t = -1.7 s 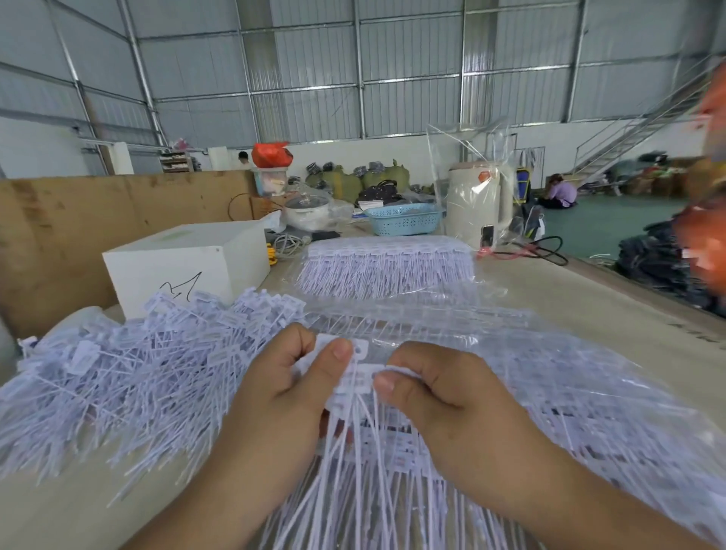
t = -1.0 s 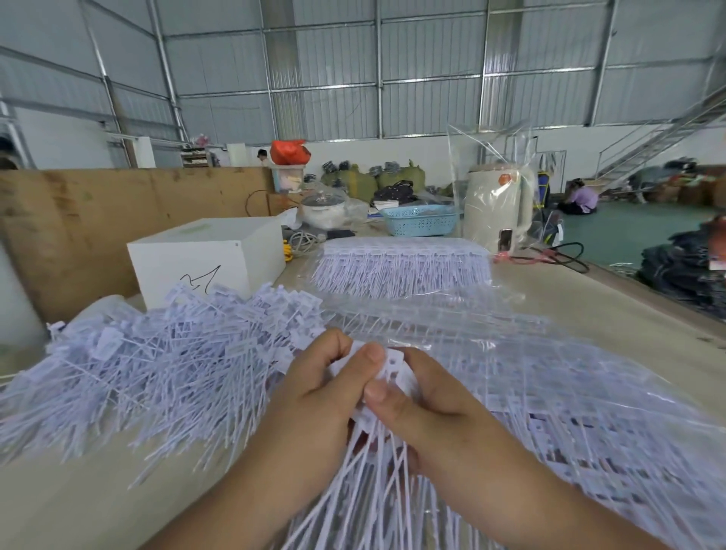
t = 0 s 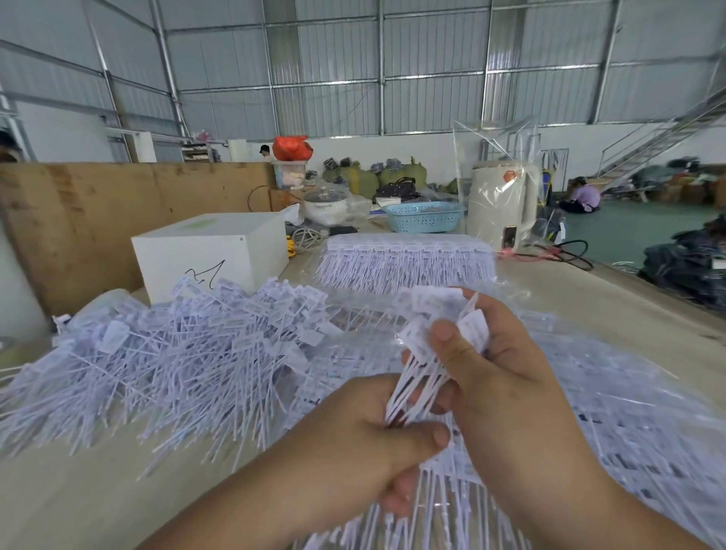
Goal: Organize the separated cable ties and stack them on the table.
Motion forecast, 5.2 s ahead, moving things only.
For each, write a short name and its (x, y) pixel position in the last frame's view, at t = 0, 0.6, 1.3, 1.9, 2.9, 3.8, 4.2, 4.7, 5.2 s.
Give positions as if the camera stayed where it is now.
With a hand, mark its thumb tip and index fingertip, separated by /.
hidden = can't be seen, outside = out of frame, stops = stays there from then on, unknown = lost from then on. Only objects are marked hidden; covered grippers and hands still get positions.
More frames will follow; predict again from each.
bunch of white cable ties: (429, 363) (274, 328) hidden hidden hidden hidden hidden hidden hidden
strip of white cable ties: hidden (353, 397) (353, 397) (392, 396) (386, 401) (405, 352) (383, 398) (394, 388) (398, 354)
left hand: (451, 429)/(458, 413) (263, 336)/(258, 307) (343, 374)/(368, 370) (367, 400)/(384, 361) (377, 382)/(388, 392) (324, 312)/(326, 320) (427, 358)/(402, 387) (393, 362)/(400, 370) (382, 330)/(383, 356)
right hand: (426, 324)/(426, 298) (376, 408)/(381, 425) (368, 453)/(378, 382) (395, 402)/(382, 372) (380, 419)/(384, 412) (402, 355)/(428, 388) (377, 404)/(366, 338) (388, 405)/(386, 397) (393, 357)/(398, 368)

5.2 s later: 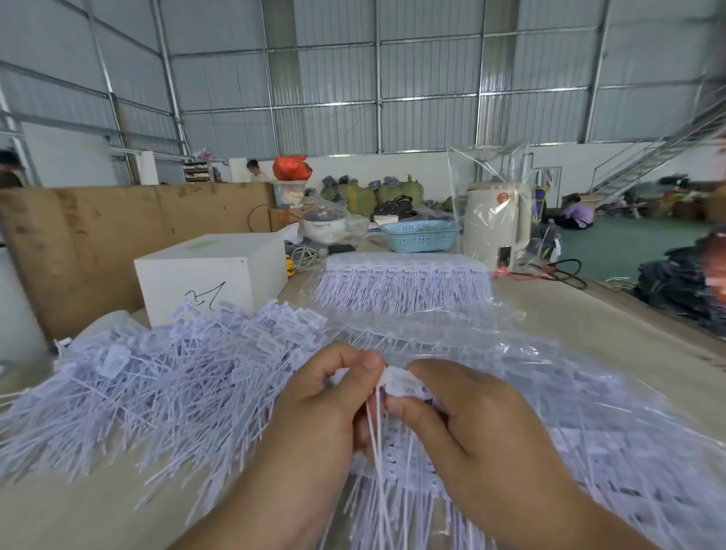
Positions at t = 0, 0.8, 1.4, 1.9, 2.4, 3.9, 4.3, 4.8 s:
strip of white cable ties: (395, 388) (454, 388) (468, 421) (441, 405) (483, 421) (414, 366) (432, 382) (416, 404)
left hand: (380, 361)/(380, 386) (454, 390)/(474, 397) (482, 403)/(467, 407) (419, 376)/(436, 388) (460, 411)/(474, 417) (376, 359)/(370, 359) (414, 360)/(432, 355) (431, 379)/(439, 370)
right hand: (390, 388)/(395, 397) (450, 383)/(473, 383) (447, 435)/(430, 412) (495, 518)/(470, 366) (548, 541)/(519, 430) (494, 355)/(538, 372) (474, 369)/(490, 337) (422, 391)/(423, 344)

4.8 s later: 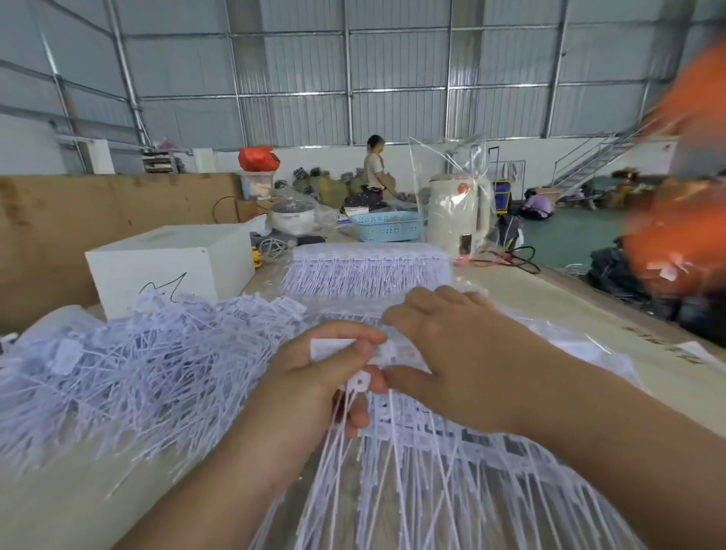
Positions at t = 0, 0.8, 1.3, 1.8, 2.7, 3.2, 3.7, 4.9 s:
strip of white cable ties: (365, 374) (362, 370) (360, 379) (366, 385) (302, 379) (379, 395) (375, 387) (383, 392)
left hand: (374, 348)/(385, 341) (354, 338)/(380, 351) (352, 344)/(377, 340) (384, 370)/(384, 351) (313, 345)/(312, 345) (392, 370)/(392, 368) (398, 387)/(395, 377) (383, 359)/(391, 370)
right hand: (371, 362)/(375, 321) (385, 365)/(390, 379) (380, 382)/(376, 369) (380, 386)/(371, 362) (423, 339)/(432, 354) (359, 399)/(369, 322) (355, 411)/(365, 338) (379, 401)/(364, 340)

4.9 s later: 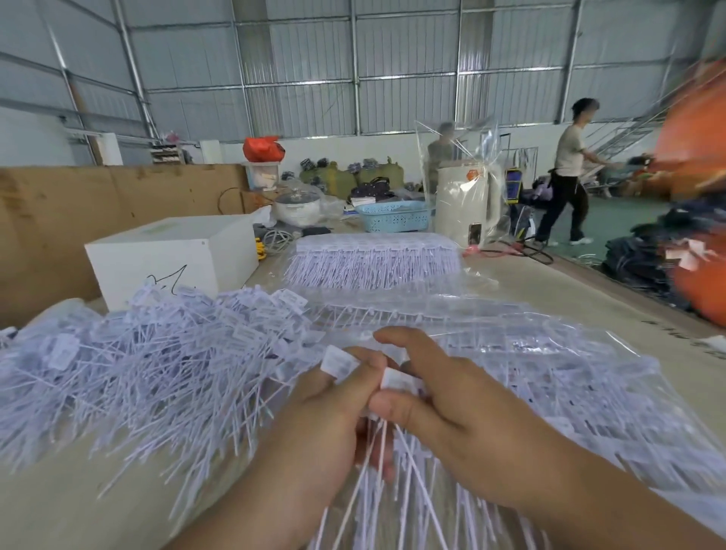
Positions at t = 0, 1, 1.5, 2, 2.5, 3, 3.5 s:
strip of white cable ties: (383, 391) (363, 380) (334, 370) (371, 394) (347, 368) (371, 385) (364, 368)
left hand: (383, 355)/(393, 366) (382, 357)/(366, 362) (346, 323)/(351, 348) (395, 362)/(395, 372) (353, 327)/(349, 335) (410, 365)/(400, 363) (371, 336)/(364, 327)
right hand: (377, 402)/(363, 335) (382, 382)/(388, 401) (395, 364)/(391, 361) (357, 406)/(350, 327) (379, 359)/(425, 389) (371, 410)/(368, 304) (382, 362)/(411, 387)

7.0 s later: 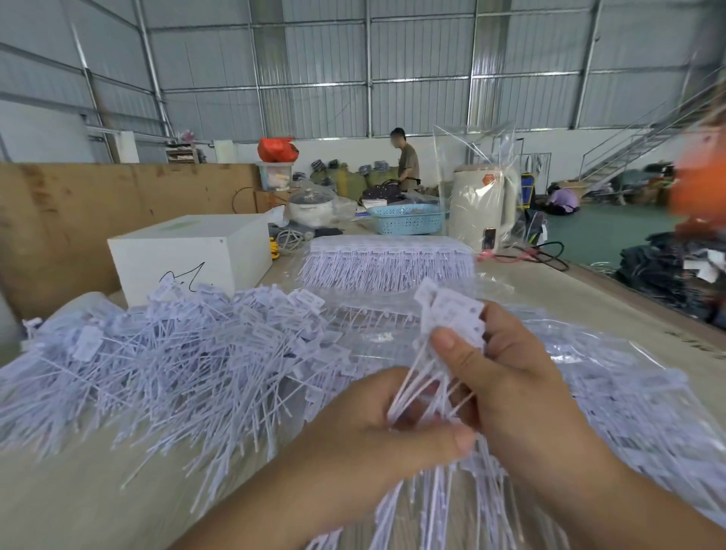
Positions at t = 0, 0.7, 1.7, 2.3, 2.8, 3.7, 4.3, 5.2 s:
strip of white cable ties: (437, 363) (279, 344) hidden hidden hidden hidden hidden hidden
strip of white cable ties: hidden (370, 428) (397, 399) (410, 314) (387, 352) (344, 317) (356, 340) (367, 348)
left hand: (478, 443)/(459, 400) (289, 352)/(262, 337) (366, 348)/(366, 381) (371, 374)/(368, 393) (377, 342)/(368, 379) (212, 286)/(217, 304) (347, 337)/(328, 328) (343, 306)/(345, 350)
right hand: (430, 342)/(421, 322) (385, 428)/(408, 442) (403, 406)/(424, 397) (430, 339)/(468, 333) (398, 357)/(379, 363) (382, 324)/(425, 317) (379, 373)/(382, 339) (370, 349)/(386, 370)

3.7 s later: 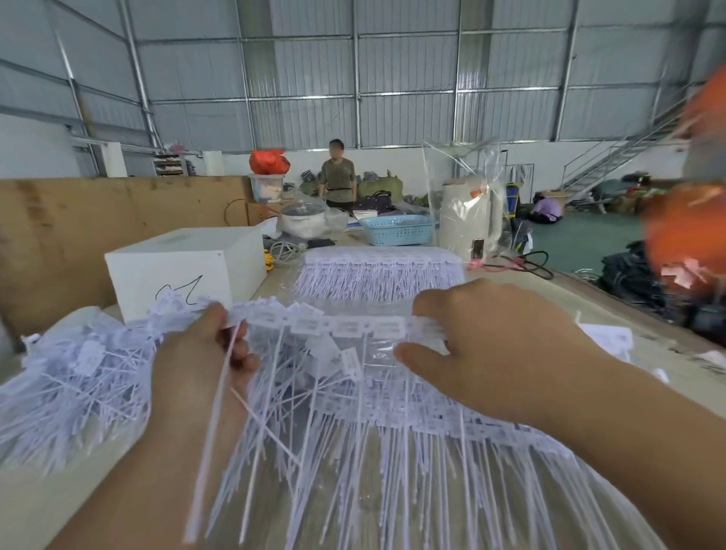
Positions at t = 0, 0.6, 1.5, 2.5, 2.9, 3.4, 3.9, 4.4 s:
strip of white cable ties: (346, 329) (358, 350) (368, 357) (378, 398) (374, 391) (367, 389) (396, 396) (382, 398)
left hand: (217, 301)/(224, 318) (351, 348)/(333, 339) (347, 319)/(350, 360) (407, 376)/(408, 390) (394, 371)/(388, 381) (367, 350)/(374, 381) (404, 338)/(426, 383) (387, 366)/(386, 386)
right hand: (384, 335)/(422, 328) (381, 381)/(383, 349) (372, 358)/(387, 378) (377, 411)/(406, 406) (375, 398)/(403, 424) (389, 392)/(411, 418) (383, 411)/(371, 344) (370, 427)/(370, 393)

